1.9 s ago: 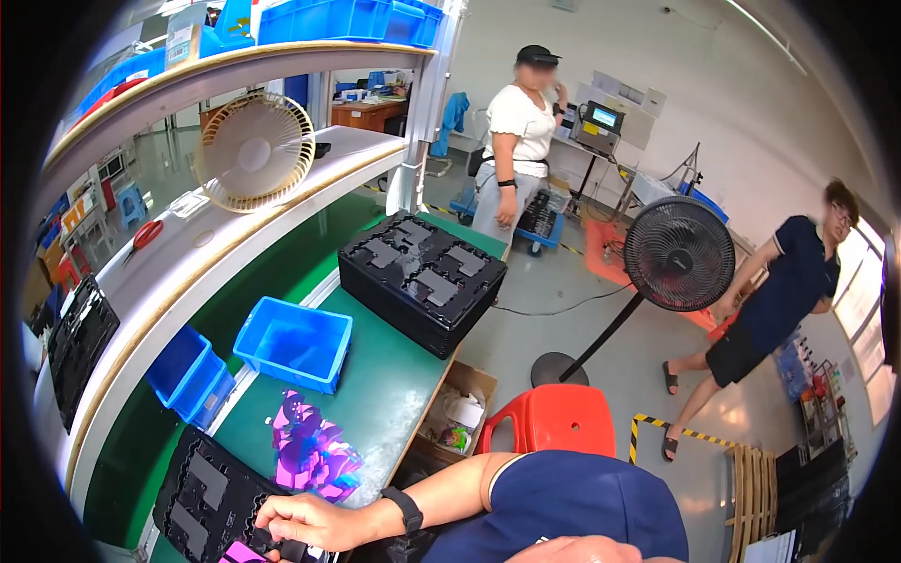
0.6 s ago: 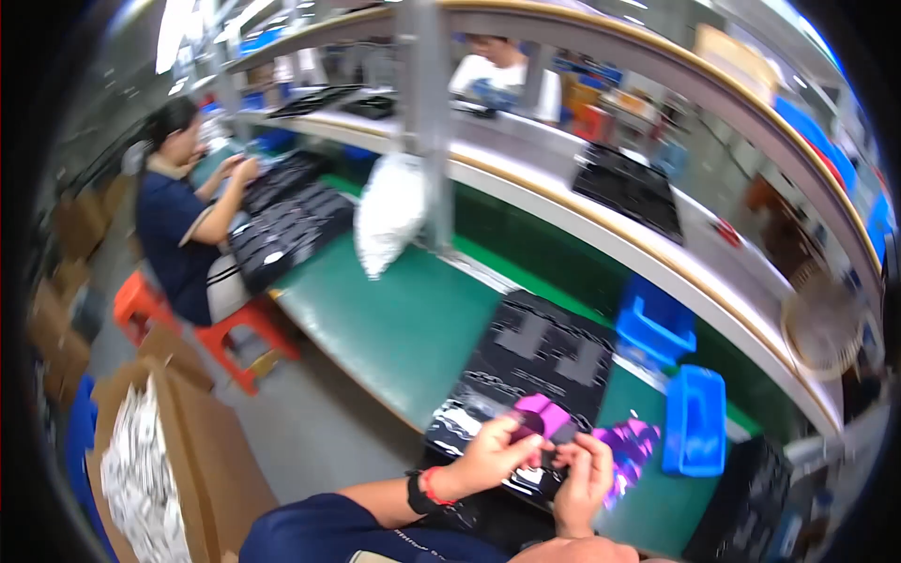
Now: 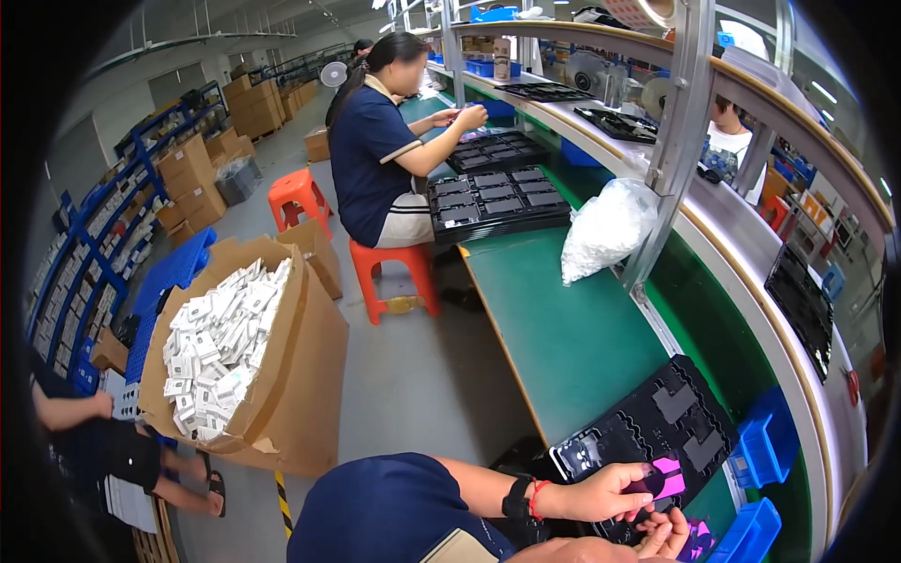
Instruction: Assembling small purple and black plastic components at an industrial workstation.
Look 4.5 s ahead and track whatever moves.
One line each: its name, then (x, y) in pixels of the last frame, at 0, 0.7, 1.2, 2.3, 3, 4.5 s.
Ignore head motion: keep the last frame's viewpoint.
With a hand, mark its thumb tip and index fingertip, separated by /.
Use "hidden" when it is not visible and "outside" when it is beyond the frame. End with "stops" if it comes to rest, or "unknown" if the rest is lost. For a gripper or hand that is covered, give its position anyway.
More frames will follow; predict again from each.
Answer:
black L-shaped plate with purple film: (657, 481) (645, 463) (648, 476) stops
left hand: (651, 500)/(660, 494) (637, 482)/(647, 478) (636, 497)/(649, 487) stops
right hand: (667, 526)/(678, 513) (656, 520)/(668, 507) (663, 490)/(683, 472) (674, 490)/(685, 477) (672, 513)/(679, 500) (671, 497)/(694, 478)

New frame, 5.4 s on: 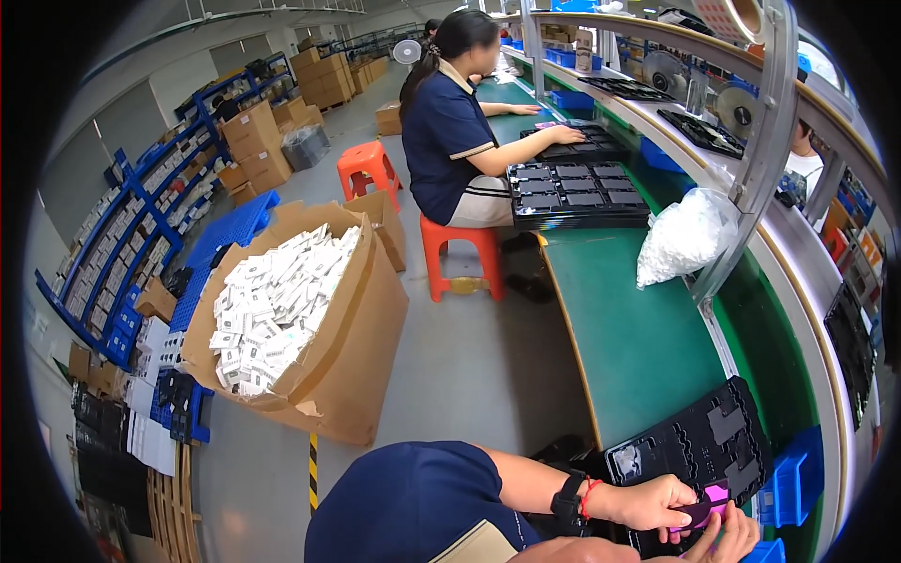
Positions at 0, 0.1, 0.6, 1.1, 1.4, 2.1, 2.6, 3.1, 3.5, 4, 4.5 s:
black L-shaped plate with purple film: (704, 504) (705, 507) (703, 516) (708, 508) (700, 525) (693, 528) (670, 468) stops
left hand: (690, 519)/(692, 526) (688, 524)/(689, 530) (682, 529)/(679, 534) (693, 531)/(684, 529) (684, 546)/(676, 543) (657, 491)/(690, 477) (633, 463)/(641, 457) (657, 462)/(664, 456) (657, 466)/(664, 457) (663, 464)/(676, 443) (663, 470)/(680, 440)
right hand: (726, 513)/(737, 502) (721, 518)/(731, 509) (705, 529)/(698, 520) (718, 503)/(734, 492) (708, 528)/(714, 517) (676, 553)/(690, 544) (641, 510)/(666, 501) (614, 512)/(652, 492) (617, 509)/(653, 494) stops

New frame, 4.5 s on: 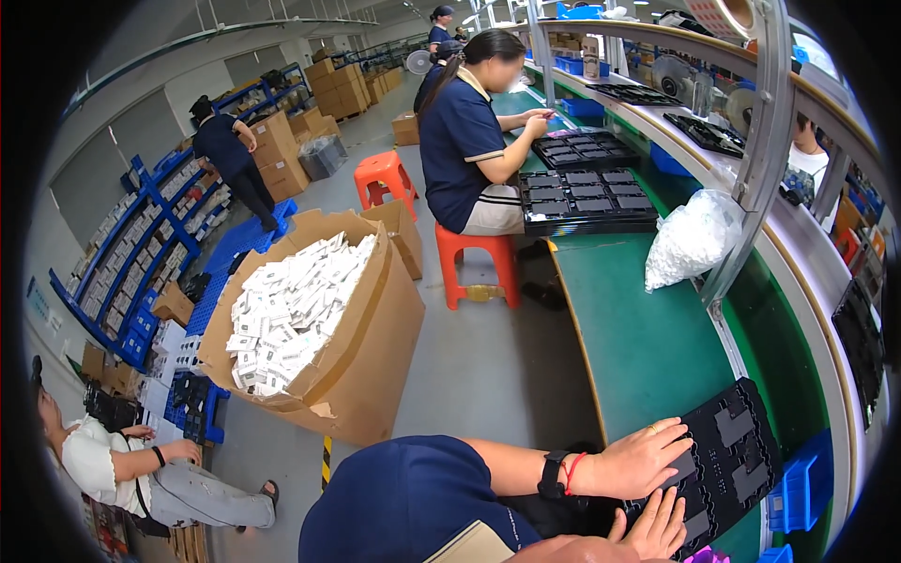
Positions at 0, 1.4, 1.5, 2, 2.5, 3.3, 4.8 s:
black L-shaped plate: (680, 527) (680, 527) (680, 527) (688, 553) (699, 551) (675, 529) (679, 541)
left hand: (670, 472)/(687, 441) (670, 471)/(683, 443) (670, 470)/(683, 442) (671, 475)/(684, 449) (717, 515)/(717, 529) (692, 530)/(701, 535) (683, 547)/(704, 536)
right hand: (627, 510)/(664, 493) (675, 551)/(708, 508) (681, 546)/(709, 504) (712, 557)/(713, 541) (728, 562)/(739, 556) (667, 559)/(690, 555) (712, 544)/(730, 532)

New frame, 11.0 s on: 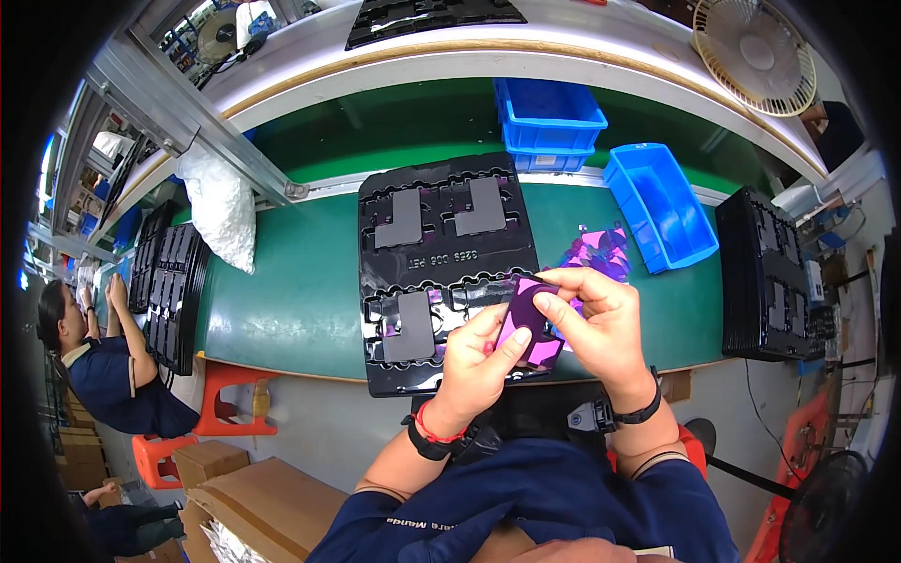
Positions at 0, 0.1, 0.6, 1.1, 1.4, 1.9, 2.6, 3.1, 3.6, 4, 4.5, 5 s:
black L-shaped plate: (534, 322) (532, 325) (529, 325) (524, 321) (528, 313) (528, 318) (527, 322) (519, 319) (568, 316) (550, 296) (543, 277) (554, 302)
purple protective film: (534, 324) (532, 326) (529, 326) (525, 330) (529, 328) (528, 321) (527, 324) (519, 321) (570, 317) (560, 299) (544, 275) (556, 302)
left hand: (524, 331)/(529, 299) (524, 332)/(529, 300) (524, 335)/(529, 300) (522, 333)/(528, 301) (526, 340)/(529, 304) (527, 333)/(530, 297) (523, 335)/(528, 300) (523, 331)/(523, 296) (558, 329)/(569, 312) (532, 321)/(510, 264) (541, 305)/(542, 281) (557, 319)/(567, 299)
right hand: (541, 302)/(539, 278) (542, 306)/(540, 278) (546, 308)/(542, 276) (549, 335)/(549, 295) (540, 338)/(537, 304) (655, 235)/(657, 219) (583, 270)/(585, 256) (535, 295)/(529, 273) (587, 289)/(575, 264) (594, 283)/(595, 253) (555, 312)/(557, 309) (568, 284)/(560, 264)

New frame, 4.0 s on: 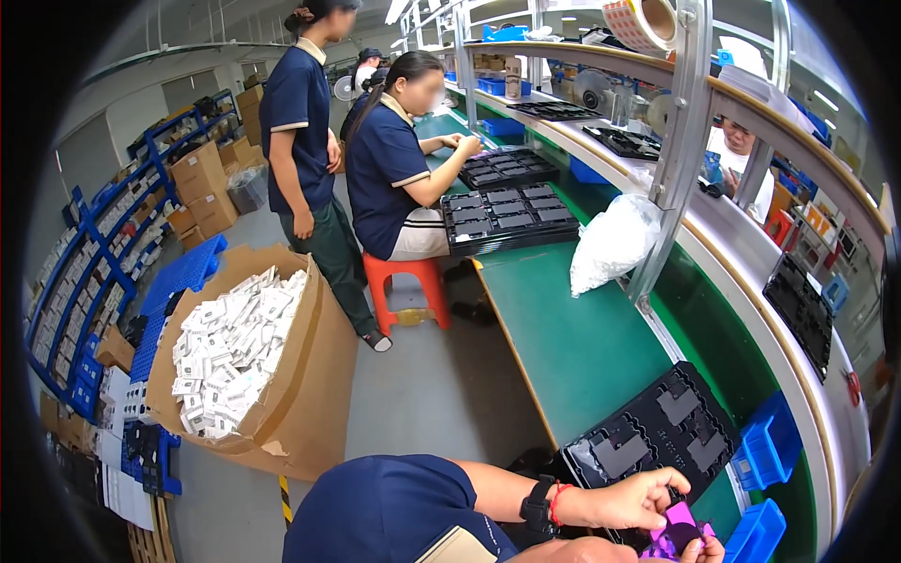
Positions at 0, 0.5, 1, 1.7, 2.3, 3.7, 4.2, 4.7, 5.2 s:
black L-shaped plate: (677, 526) (690, 514) (676, 531) (669, 504) (675, 499) stops
purple protective film: (679, 533) (692, 514) (676, 532) (668, 505) (667, 508) (673, 492) stops
left hand: (664, 526)/(690, 490) (671, 525)/(683, 517) (671, 539)/(678, 538) (653, 520)/(663, 519) (654, 517)/(662, 517) (657, 509)/(664, 509) (652, 511)/(658, 512) stops
right hand: (695, 545)/(712, 533) (672, 535)/(674, 536) (691, 531)/(700, 518) unknown

